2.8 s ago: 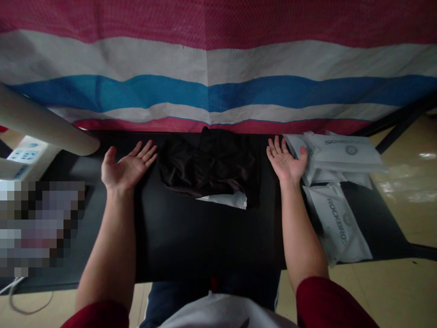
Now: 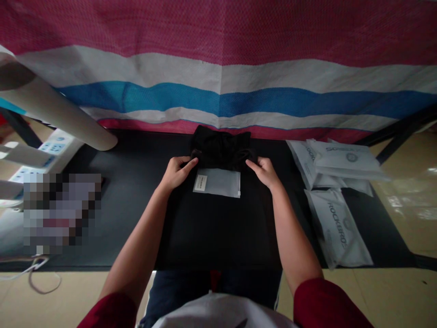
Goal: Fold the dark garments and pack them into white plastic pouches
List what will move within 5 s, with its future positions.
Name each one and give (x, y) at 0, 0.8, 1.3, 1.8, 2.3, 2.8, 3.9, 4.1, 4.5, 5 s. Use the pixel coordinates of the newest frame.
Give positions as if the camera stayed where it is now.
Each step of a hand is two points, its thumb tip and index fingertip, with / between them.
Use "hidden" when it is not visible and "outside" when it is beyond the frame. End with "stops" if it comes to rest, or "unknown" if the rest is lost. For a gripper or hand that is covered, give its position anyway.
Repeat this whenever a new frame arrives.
black fabric garment: (223, 149) (220, 157) (222, 163) (225, 166) (224, 165) (224, 165) (221, 164) (220, 164) (219, 162) (220, 158)
left hand: (196, 161)/(191, 171) (196, 160)/(190, 155) (196, 167)/(194, 163) (195, 169)/(194, 170) (197, 169)/(202, 157) (195, 165)/(194, 165) (191, 159)/(194, 165) (197, 162)/(190, 149) (198, 162)/(186, 154) (195, 154)/(184, 147)
right hand: (245, 161)/(247, 168) (245, 161)/(250, 147) (247, 166)/(245, 158) (249, 165)/(249, 165) (248, 164)/(252, 153) (250, 162)/(252, 159) (254, 161)/(247, 164) (245, 163)/(246, 163) (244, 164)/(249, 157) (251, 156)/(257, 151)

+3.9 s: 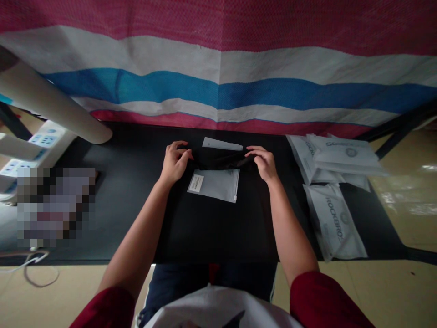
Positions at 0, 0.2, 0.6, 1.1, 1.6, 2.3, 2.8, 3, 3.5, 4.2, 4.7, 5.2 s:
black fabric garment: (220, 159) (218, 159) (217, 157) (218, 153) (234, 167) (235, 176) (235, 178) (227, 160) (227, 162) (221, 161) (219, 161) (215, 170)
left hand: (189, 153)/(192, 160) (195, 156)/(187, 143) (196, 157)/(184, 148) (193, 147)/(182, 141) (216, 184)/(225, 174) (219, 197)/(230, 179) (222, 194)/(241, 182) (220, 184)/(231, 169) (228, 180)/(226, 179) (218, 168)/(213, 152) (204, 151)/(203, 163) (209, 157)/(212, 164)
right hand: (253, 156)/(246, 158) (245, 157)/(245, 157) (243, 158)/(249, 151) (250, 150)/(256, 145) (256, 148)/(264, 134) (240, 154)/(241, 145) (238, 156)/(235, 153) (238, 156)/(235, 153) (238, 156)/(236, 155) (220, 177)/(218, 171) (223, 173)/(216, 160) (214, 182)/(212, 168)

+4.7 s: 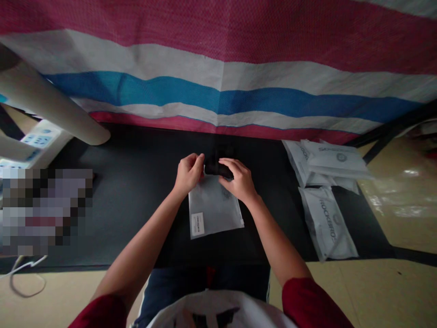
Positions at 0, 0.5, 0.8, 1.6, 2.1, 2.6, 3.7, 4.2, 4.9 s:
black fabric garment: (218, 164) (215, 173) (218, 170) (247, 155) (251, 183) (229, 262) outside (239, 275) (239, 217)
white plastic pouch with label: (214, 204) (214, 204) (214, 204) (222, 204) (211, 209) (210, 215) (210, 215) (210, 215) (207, 208)
left hand: (204, 154)/(202, 165) (209, 160)/(212, 167) (206, 163)/(207, 176) (238, 180)/(231, 181) (240, 208)/(233, 195) (228, 281)/(213, 234) outside/(173, 278) (226, 273)/(233, 247) (224, 215)/(224, 219)
right hand: (222, 176)/(216, 163) (214, 185)/(213, 171) (218, 175)/(220, 159) (243, 159)/(247, 151) (269, 176)/(255, 172) (237, 286)/(244, 257) outside (237, 288)/(234, 249) (250, 211)/(238, 203)

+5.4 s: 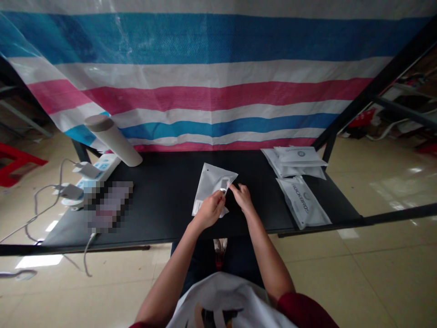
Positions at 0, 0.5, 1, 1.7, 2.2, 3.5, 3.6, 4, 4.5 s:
black fabric garment: (231, 194) (221, 190) hidden hidden hidden hidden hidden hidden hidden
white plastic pouch with label: (214, 189) (206, 189) (208, 196) stops
left hand: (225, 198)/(222, 205) (220, 198)/(221, 205) (225, 199)/(227, 200) (224, 201)/(223, 190) (229, 227)/(231, 223) (183, 199)/(204, 187) (184, 199)/(204, 187) (208, 202)/(217, 200) (226, 220)/(231, 220)
right hand: (228, 183)/(227, 188) (221, 184)/(221, 188) (215, 188)/(215, 188) (227, 208)/(228, 216) (229, 224)/(232, 222) (212, 234)/(208, 215) (213, 234)/(208, 216) (232, 222)/(231, 217) (228, 214)/(231, 215)

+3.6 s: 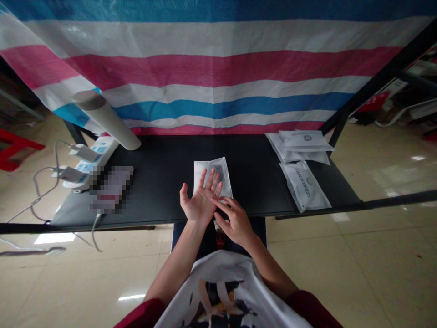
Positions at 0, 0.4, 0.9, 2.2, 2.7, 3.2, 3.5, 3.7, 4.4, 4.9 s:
white plastic pouch with label: (212, 179) (212, 179) (213, 181) (206, 181) (161, 149) stops
white plastic pouch with logo: (305, 186) (305, 186) (305, 186) (305, 186) (305, 186) (274, 184) (221, 195) (214, 196) (213, 198) (215, 190)
left hand: (185, 181)/(206, 170) (210, 185)/(219, 183) (228, 203)/(232, 203) (219, 206)/(222, 197) (184, 169)/(173, 160) (183, 170)/(172, 160) (183, 170)/(171, 161) (181, 167)/(170, 159) (218, 166)/(218, 168) (223, 160)/(222, 159)
right hand: (215, 216)/(210, 199) (234, 205)/(232, 200) (229, 197)/(233, 198) (229, 194)/(227, 194) (291, 183)/(290, 179) (276, 192)/(279, 182) (225, 204)/(227, 188) (217, 203)/(221, 187) (224, 177)/(222, 180) (231, 206)/(230, 202)

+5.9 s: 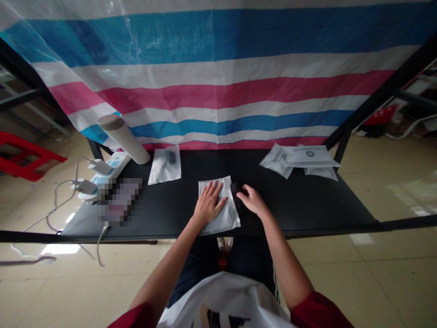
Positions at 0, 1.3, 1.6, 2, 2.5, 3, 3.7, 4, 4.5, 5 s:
black fabric garment: (238, 191) (222, 186) (220, 187) (223, 188) (223, 187) (222, 187) (221, 187) (222, 186) (222, 188) (223, 183)
left hand: (226, 200)/(223, 183) (209, 190)/(192, 172) (186, 185)/(185, 179) (195, 191)/(199, 184) (198, 190)/(196, 189) (198, 194)/(201, 187) (198, 193)/(198, 192) (199, 193)/(198, 192) (198, 194)/(203, 182) (200, 194)/(201, 181)
right hand: (237, 193)/(239, 194) (245, 181)/(245, 183) (250, 179)/(245, 177) (249, 183)/(246, 177) (250, 182)/(249, 185) (249, 185)/(246, 182) (246, 193)/(248, 186) (243, 192)/(247, 181) (244, 188)/(240, 181) (243, 186)/(245, 174)

